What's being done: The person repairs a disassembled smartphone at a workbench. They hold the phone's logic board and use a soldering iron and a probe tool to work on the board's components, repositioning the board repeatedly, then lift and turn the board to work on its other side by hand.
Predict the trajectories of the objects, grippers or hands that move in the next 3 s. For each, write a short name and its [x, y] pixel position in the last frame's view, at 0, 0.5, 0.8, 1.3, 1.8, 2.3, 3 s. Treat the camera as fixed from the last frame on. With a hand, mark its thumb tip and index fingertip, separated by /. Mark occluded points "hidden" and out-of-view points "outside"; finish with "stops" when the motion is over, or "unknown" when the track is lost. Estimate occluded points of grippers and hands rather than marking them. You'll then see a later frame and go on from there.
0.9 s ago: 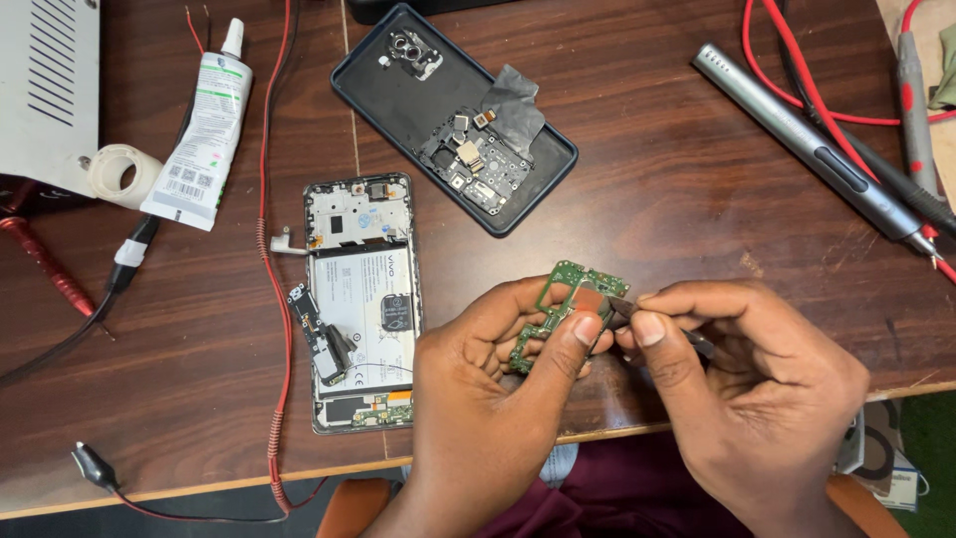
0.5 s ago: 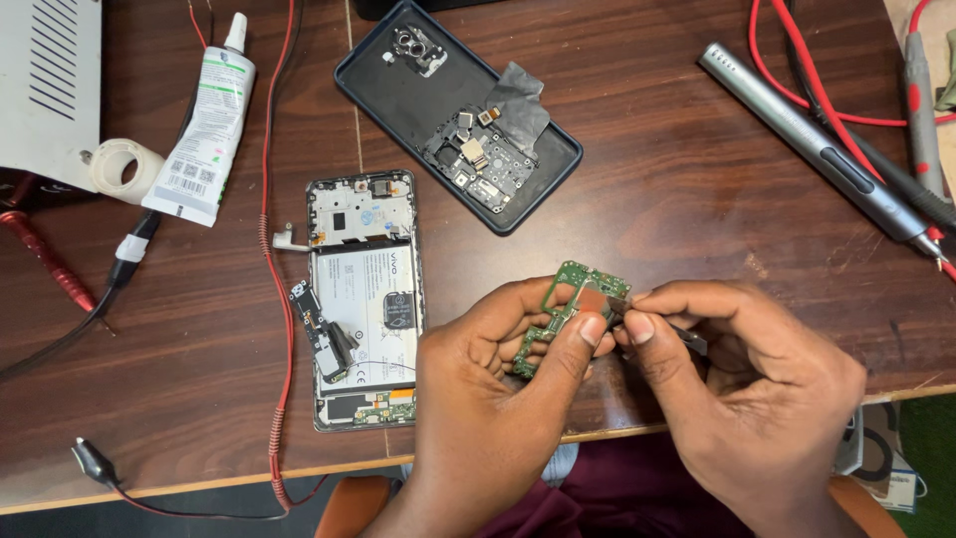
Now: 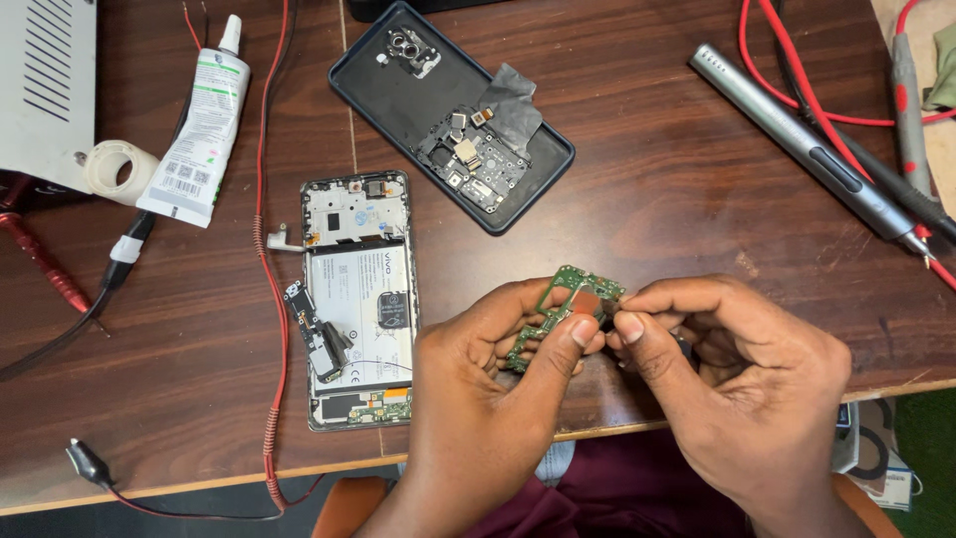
thin metal blade tool: [654, 330] [676, 328] [662, 333] [656, 328] [672, 331] [637, 339] [641, 335]
left hand: [583, 323]/[588, 292] [587, 323]/[586, 292] [587, 321]/[587, 291] [583, 336]/[580, 288] [589, 325]/[586, 281] [596, 329]/[596, 275] [593, 327]/[594, 269]
right hand: [630, 321]/[630, 297] [654, 318]/[658, 297] [636, 323]/[641, 302] [637, 323]/[638, 298] [652, 320]/[666, 304] [616, 316]/[626, 307] [619, 315]/[627, 302]

